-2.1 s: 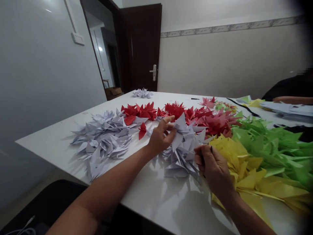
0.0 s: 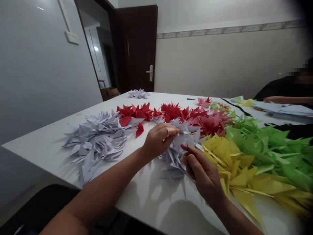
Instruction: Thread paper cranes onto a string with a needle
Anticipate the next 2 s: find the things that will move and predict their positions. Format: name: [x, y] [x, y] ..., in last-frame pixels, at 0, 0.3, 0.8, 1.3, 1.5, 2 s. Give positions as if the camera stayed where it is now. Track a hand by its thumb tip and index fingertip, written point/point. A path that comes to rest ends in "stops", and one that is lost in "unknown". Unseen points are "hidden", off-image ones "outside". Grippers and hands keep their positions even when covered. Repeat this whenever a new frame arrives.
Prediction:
dark-handled needle tool: [189, 151] [193, 164] [197, 158] [190, 152] [187, 150] [187, 161]
white paper crane: [180, 131] [194, 142] [180, 128] [175, 128] stops
left hand: [176, 134]/[180, 133] [186, 149]/[190, 150] [176, 131]/[171, 129] [173, 128]/[168, 121] [168, 130]/[166, 122] [154, 120]/[155, 117]
right hand: [188, 155]/[181, 148] [191, 148]/[189, 160] [196, 149]/[187, 146] unknown

